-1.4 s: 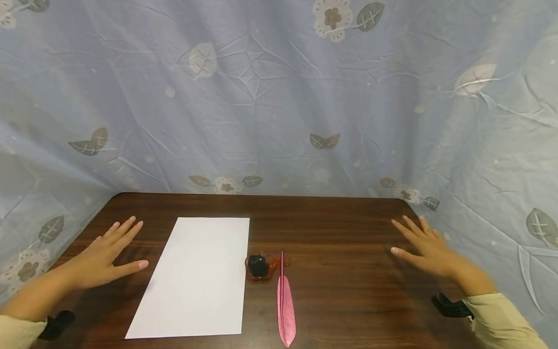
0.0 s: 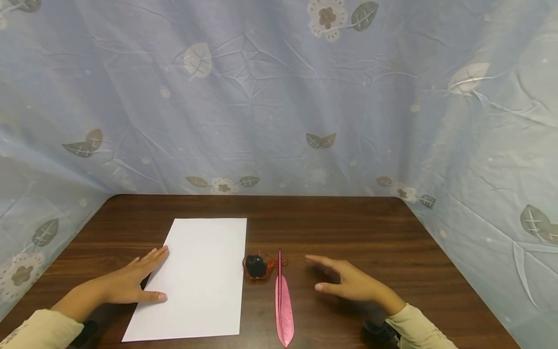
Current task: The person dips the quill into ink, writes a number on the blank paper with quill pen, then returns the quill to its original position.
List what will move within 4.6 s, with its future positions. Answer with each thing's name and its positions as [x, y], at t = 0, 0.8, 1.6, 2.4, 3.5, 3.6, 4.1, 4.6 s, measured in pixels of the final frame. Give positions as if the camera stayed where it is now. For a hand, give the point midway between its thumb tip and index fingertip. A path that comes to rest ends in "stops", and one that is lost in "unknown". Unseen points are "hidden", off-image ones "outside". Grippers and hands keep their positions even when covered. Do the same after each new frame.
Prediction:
pink feather quill pen: [283, 301] [283, 301] [283, 301] [283, 301] [283, 293] [285, 290] [296, 265] [313, 248]
right hand: [310, 269] [291, 272] [282, 271] [279, 274] [277, 266] [278, 262] [286, 248] [288, 245]

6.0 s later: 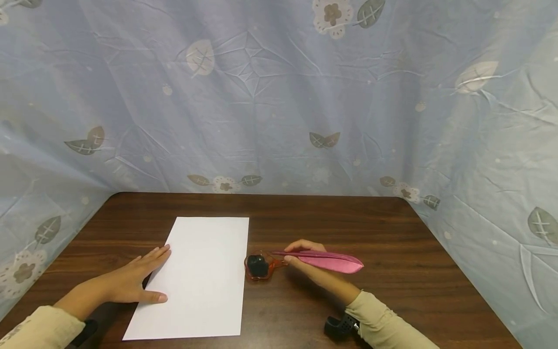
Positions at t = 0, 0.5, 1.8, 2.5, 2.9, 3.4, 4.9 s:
pink feather quill pen: [320, 259] [317, 258] [289, 248] stops
right hand: [285, 253] [282, 253] [267, 260] [264, 261] [264, 261] [265, 260] [265, 255]

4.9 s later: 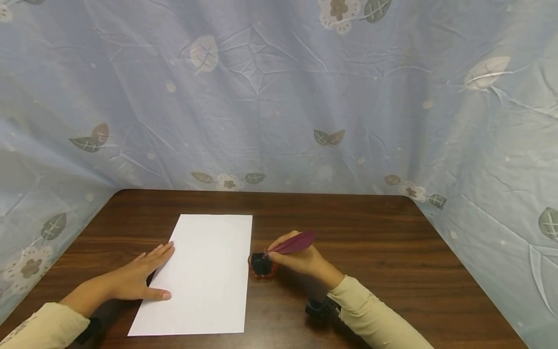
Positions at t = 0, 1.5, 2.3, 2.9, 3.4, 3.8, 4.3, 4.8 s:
pink feather quill pen: [289, 245] [255, 231] [241, 236] [238, 237] [238, 238] [237, 239] [234, 242] [231, 246]
right hand: [268, 254] [231, 237] [225, 241] [224, 242] [223, 244] [222, 245] [219, 247] [214, 252]

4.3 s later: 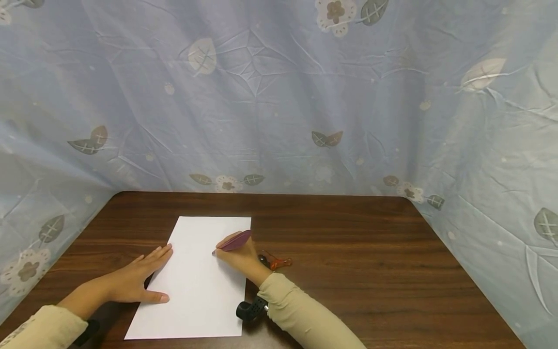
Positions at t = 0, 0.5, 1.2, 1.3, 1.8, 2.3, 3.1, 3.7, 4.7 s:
pink feather quill pen: [233, 243] [229, 247] [221, 258] [221, 258] [225, 263] [233, 262] [241, 254] [241, 250] [229, 254]
right hand: [217, 249] [212, 254] [204, 268] [203, 270] [207, 280] [217, 280] [227, 270] [226, 264] [210, 263]

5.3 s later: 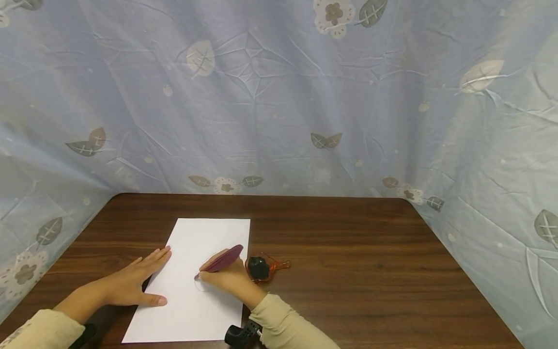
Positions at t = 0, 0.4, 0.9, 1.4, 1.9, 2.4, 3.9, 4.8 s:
pink feather quill pen: [221, 262] [227, 255] [242, 243] [262, 236] [281, 236] [295, 238] [306, 266] [297, 272]
right hand: [201, 274] [206, 264] [222, 249] [238, 241] [256, 237] [268, 234] [289, 235] [295, 239]

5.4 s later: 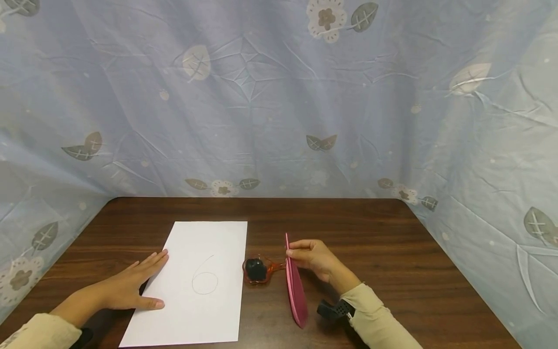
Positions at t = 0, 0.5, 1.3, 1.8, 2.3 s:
pink feather quill pen: [294, 282] [292, 294] [288, 299] stops
right hand: [287, 250] [283, 262] stops

